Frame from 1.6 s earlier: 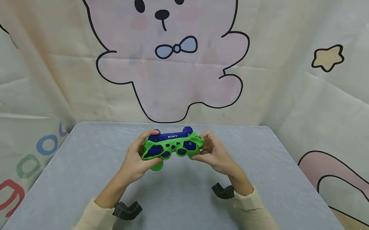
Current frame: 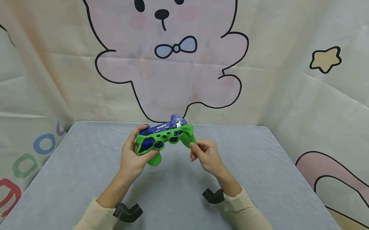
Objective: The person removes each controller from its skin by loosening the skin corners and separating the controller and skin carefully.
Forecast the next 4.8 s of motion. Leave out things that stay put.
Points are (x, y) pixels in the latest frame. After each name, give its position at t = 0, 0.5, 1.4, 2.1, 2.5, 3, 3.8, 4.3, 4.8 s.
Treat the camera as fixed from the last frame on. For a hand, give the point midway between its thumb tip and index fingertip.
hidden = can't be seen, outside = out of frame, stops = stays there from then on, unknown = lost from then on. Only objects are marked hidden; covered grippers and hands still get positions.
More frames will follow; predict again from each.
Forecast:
blue Sony game controller: (163, 131) (163, 130) (169, 139) (165, 134) (164, 135) (162, 132) (160, 130) (173, 142) (173, 144)
green silicone controller skin: (165, 137) (164, 136) (170, 147) (167, 143) (165, 144) (165, 139) (163, 138) (172, 152) (173, 153)
left hand: (155, 139) (154, 139) (160, 145) (157, 142) (155, 143) (155, 140) (151, 139) (162, 148) (163, 150)
right hand: (193, 150) (192, 140) (198, 140) (188, 147) (187, 153) (193, 154) (190, 158) (190, 147) (185, 151)

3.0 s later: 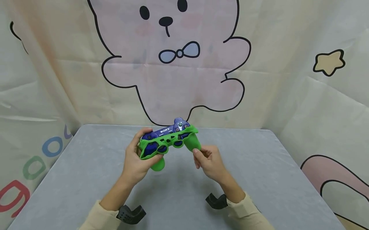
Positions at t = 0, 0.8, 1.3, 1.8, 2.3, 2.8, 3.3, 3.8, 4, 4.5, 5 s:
blue Sony game controller: (166, 135) (164, 133) (176, 145) (176, 147) (185, 135) (186, 134) (182, 138) (175, 142) (179, 139) (183, 137) (188, 132)
green silicone controller skin: (169, 142) (166, 140) (176, 154) (176, 156) (184, 144) (184, 143) (182, 147) (177, 154) (180, 150) (182, 148) (185, 143)
left hand: (159, 143) (155, 141) (166, 151) (167, 152) (166, 141) (165, 143) (167, 143) (164, 150) (166, 153) (160, 140) (165, 144)
right hand: (197, 157) (193, 160) (193, 150) (188, 153) (196, 143) (199, 141) (196, 144) (188, 149) (192, 145) (195, 143) (200, 139)

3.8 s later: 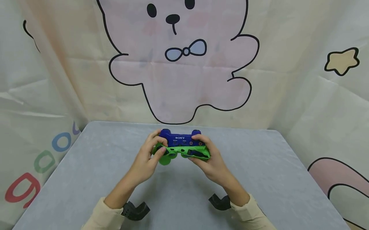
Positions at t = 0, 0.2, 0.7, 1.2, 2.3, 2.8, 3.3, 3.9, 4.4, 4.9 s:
blue Sony game controller: (180, 141) (184, 137) (188, 135) (193, 131) (193, 131) (194, 131) (199, 127) (186, 140) (180, 141) (173, 134)
green silicone controller skin: (182, 152) (185, 149) (187, 147) (190, 141) (191, 141) (191, 142) (195, 139) (186, 152) (181, 151) (176, 145)
left hand: (169, 148) (171, 151) (165, 138) (170, 142) (172, 144) (168, 148) (170, 151) (169, 139) (173, 146) (167, 142)
right hand: (193, 148) (197, 144) (200, 142) (205, 138) (205, 138) (205, 137) (210, 131) (200, 142) stops

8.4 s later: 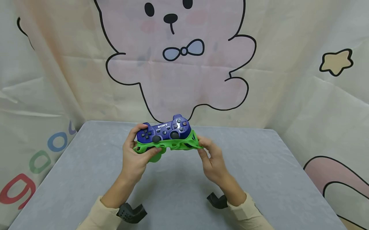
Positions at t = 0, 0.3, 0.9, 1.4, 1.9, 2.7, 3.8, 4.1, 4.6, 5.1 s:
blue Sony game controller: (164, 132) (172, 138) (181, 140) (188, 133) (189, 133) (196, 128) (191, 130) (188, 132) (186, 133) (202, 122)
green silicone controller skin: (168, 145) (172, 153) (180, 152) (184, 144) (186, 145) (191, 141) (187, 144) (185, 146) (182, 148) (205, 147)
left hand: (157, 138) (165, 143) (171, 142) (168, 139) (171, 141) (176, 145) (168, 145) (167, 143) (165, 145) unknown
right hand: (200, 147) (195, 146) (194, 143) (203, 136) (203, 136) (212, 132) (207, 135) (203, 138) (202, 138) (219, 129)

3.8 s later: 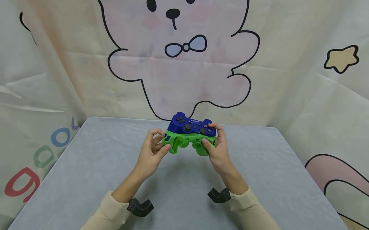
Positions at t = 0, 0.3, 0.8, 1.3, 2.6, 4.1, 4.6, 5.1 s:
blue Sony game controller: (193, 127) (190, 129) (187, 130) (204, 119) (176, 130) (170, 120) (173, 120) (176, 123)
green silicone controller skin: (189, 141) (186, 143) (183, 145) (206, 144) (193, 141) (204, 157) stops
right hand: (208, 132) (204, 135) (203, 135) (221, 126) (203, 134) (209, 153) stops

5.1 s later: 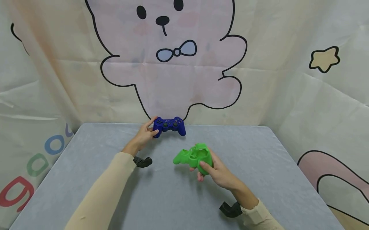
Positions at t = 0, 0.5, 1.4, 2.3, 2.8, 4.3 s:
green silicone controller skin: (194, 157) (195, 157) (196, 157) (191, 157) (186, 157) (183, 152)
left hand: (159, 123) (158, 126) (156, 126) (187, 150) (173, 153) (170, 146)
right hand: (200, 154) (200, 154) (201, 154) (196, 153) (200, 151) (201, 146)

